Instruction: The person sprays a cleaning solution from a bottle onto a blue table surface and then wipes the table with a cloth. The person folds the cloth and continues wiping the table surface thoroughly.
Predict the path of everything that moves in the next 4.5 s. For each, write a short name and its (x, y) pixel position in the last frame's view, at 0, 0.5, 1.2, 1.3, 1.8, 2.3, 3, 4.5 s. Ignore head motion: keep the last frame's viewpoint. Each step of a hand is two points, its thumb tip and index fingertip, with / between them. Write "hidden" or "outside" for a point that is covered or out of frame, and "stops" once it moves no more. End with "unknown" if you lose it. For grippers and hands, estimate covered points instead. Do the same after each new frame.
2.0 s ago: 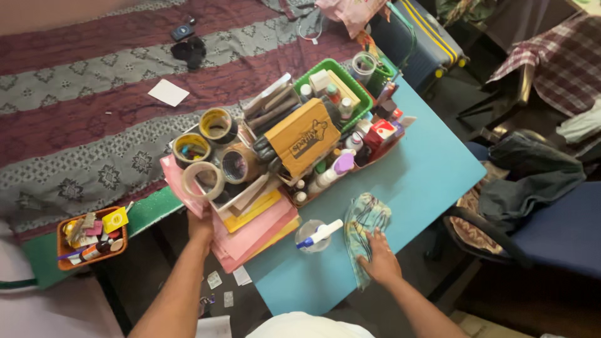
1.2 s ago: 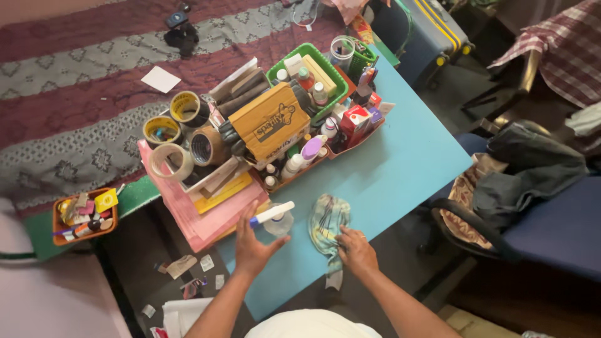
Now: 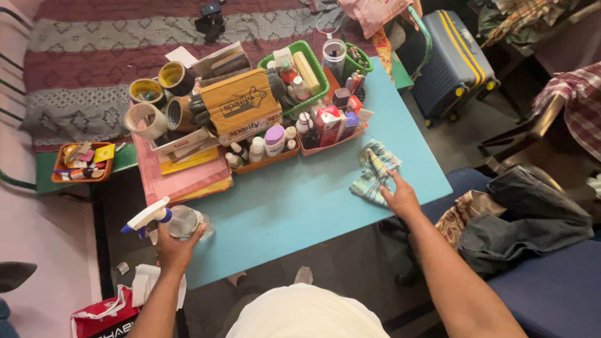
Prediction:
clear plastic bottle: (186, 224) (186, 223) (258, 238) (264, 230) (270, 208) (304, 167) (288, 171) (286, 188)
white and blue trigger spray head: (147, 217) (146, 218) (289, 179) (295, 174) (326, 145) (367, 114) (341, 119) (338, 113)
left hand: (204, 227)/(173, 212) (207, 240)/(160, 224) (260, 258)/(266, 219) (262, 253)/(265, 213) (273, 223)/(284, 190) (288, 195)/(280, 166) (283, 205)/(273, 177) (287, 224)/(285, 189)
right hand: (379, 187)/(388, 169) (341, 228)/(343, 212) (276, 184)/(271, 171) (283, 176)/(282, 170) (312, 140)/(311, 148) (356, 107)/(352, 122) (338, 139)/(338, 110) (341, 123)/(335, 102)

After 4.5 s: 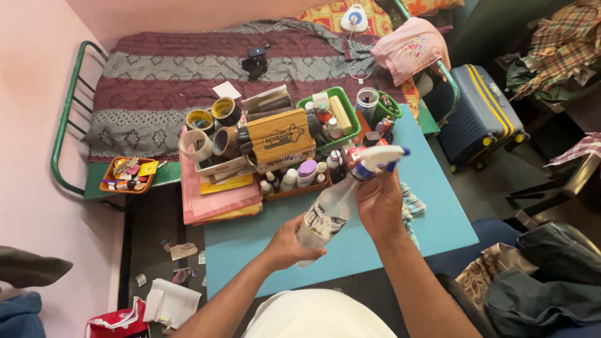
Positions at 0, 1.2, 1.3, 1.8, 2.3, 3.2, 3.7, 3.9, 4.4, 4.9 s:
clear plastic bottle: (325, 220) (322, 223) (320, 222) (313, 230) (310, 227) (327, 222) (315, 223) stops
white and blue trigger spray head: (380, 158) (420, 153) (419, 147) (436, 146) (391, 186) (354, 207) (364, 210) (361, 209) stops
left hand: (323, 254)/(321, 221) (323, 251)/(312, 220) (322, 247)/(311, 217) (321, 246)/(309, 219) (323, 239)/(300, 203) (347, 226)/(344, 205) (347, 228)/(347, 209) (347, 228)/(345, 208) (346, 223)/(344, 204) (345, 223)/(342, 205)
right hand: (382, 166)/(376, 147) (394, 157)/(397, 151) (393, 153)/(397, 143) (427, 152)/(414, 132) (374, 195)/(390, 184) (359, 218)/(359, 216) (359, 227)/(361, 215) (356, 227)/(360, 214) (351, 229)/(353, 209) (352, 224)/(360, 209)

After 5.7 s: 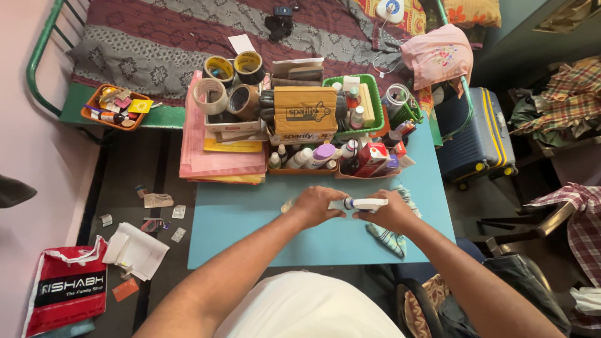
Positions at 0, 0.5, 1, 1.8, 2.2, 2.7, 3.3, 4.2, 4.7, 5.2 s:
clear plastic bottle: (315, 205) (317, 206) (314, 206) (331, 209) (337, 209) (339, 209) (336, 212) (352, 220) (381, 193) (368, 203)
white and blue trigger spray head: (368, 204) (367, 202) (365, 206) (425, 172) (492, 148) (448, 157) (367, 186) (377, 192) (468, 141) (459, 140)
left hand: (344, 216)/(347, 198) (346, 217)/(347, 198) (345, 217)/(349, 200) (346, 211)/(345, 195) (352, 217)/(353, 201) (355, 217)/(354, 200) (352, 219)/(347, 200) (360, 237)/(351, 206) (331, 187)/(357, 201) (327, 192)/(338, 234)
right hand: (354, 218)/(358, 206) (357, 215)/(363, 203) (360, 216)/(363, 210) (403, 182)/(397, 178) (477, 139)/(461, 133) (425, 157)/(418, 153) (348, 187)/(343, 180) (361, 194)/(360, 184) (444, 142)/(436, 136) (445, 148)/(427, 134)

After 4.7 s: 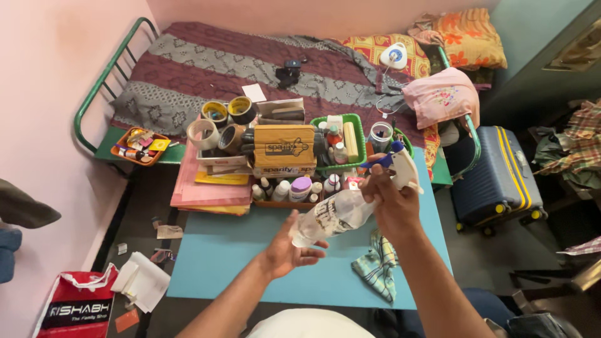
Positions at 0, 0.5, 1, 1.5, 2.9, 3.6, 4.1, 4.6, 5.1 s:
clear plastic bottle: (332, 217) (315, 226) (279, 247) (263, 241) (295, 222) (333, 221) (341, 215) (351, 208) (348, 218)
white and blue trigger spray head: (399, 166) (379, 163) (338, 180) (344, 197) (376, 187) (407, 167) (414, 164) (437, 162) (431, 164)
left hand: (291, 211)/(322, 227) (289, 216)/(300, 259) (265, 236)/(264, 290) (231, 228)/(249, 273) (263, 216)/(281, 230) (292, 219)/(315, 233) (301, 217)/(320, 227) (338, 229)/(327, 204) (329, 232)/(326, 222)
right hand: (376, 167)/(371, 161) (366, 171)/(356, 159) (325, 193)/(313, 181) (334, 193)/(321, 205) (357, 191)/(343, 191) (404, 191)/(388, 176) (417, 182)/(394, 172) (441, 183)/(421, 168) (429, 185)/(409, 168)

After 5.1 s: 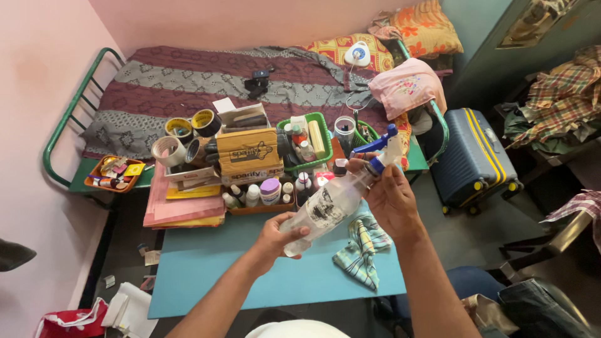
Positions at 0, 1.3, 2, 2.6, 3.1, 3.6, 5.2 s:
clear plastic bottle: (321, 212) (326, 221) (324, 222) (324, 219) (329, 239) (325, 230) (324, 237)
white and blue trigger spray head: (388, 148) (384, 166) (377, 163) (382, 162) (400, 186) (403, 189) (351, 217)
left hand: (306, 229)/(305, 220) (317, 242)/(309, 227) (313, 243)/(309, 230) (313, 241)/(308, 229) (305, 244)/(321, 251) (314, 245)/(310, 235) (534, 327)/(498, 291)
right hand: (389, 168)/(370, 155) (380, 179)/(367, 167) (380, 183)/(362, 168) (379, 176)/(359, 161) (367, 188)/(372, 202) (370, 184)/(374, 199) (334, 204)/(336, 213)

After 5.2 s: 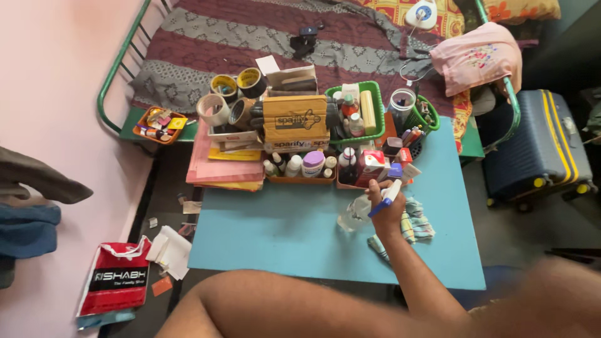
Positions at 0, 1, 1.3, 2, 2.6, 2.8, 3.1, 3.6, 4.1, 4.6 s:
clear plastic bottle: (356, 214) (339, 223) (330, 223) (277, 251) (284, 298) (281, 309) (291, 326) (298, 326) (330, 304) (342, 309)
white and blue trigger spray head: (387, 197) (335, 194) (328, 199) (265, 212) (274, 242) (278, 252) (292, 269) (301, 265) (318, 251) (334, 254)
left hand: outside/(580, 312) (318, 193)/(316, 186) (292, 189)/(300, 183) (216, 184)/(237, 178) (218, 232)/(213, 221) (221, 234)/(216, 218) (225, 243)/(218, 218) (232, 245)/(223, 217) (254, 245)/(250, 215) (264, 249)/(264, 223)
right hand: (371, 182)/(371, 192) (321, 195)/(315, 186) (312, 200)/(305, 199) (256, 204)/(259, 220) (266, 233)/(271, 254) (270, 242)/(274, 264) (283, 257)/(284, 280) (293, 253)/(296, 270) (310, 242)/(316, 257) (326, 245)/(333, 260)

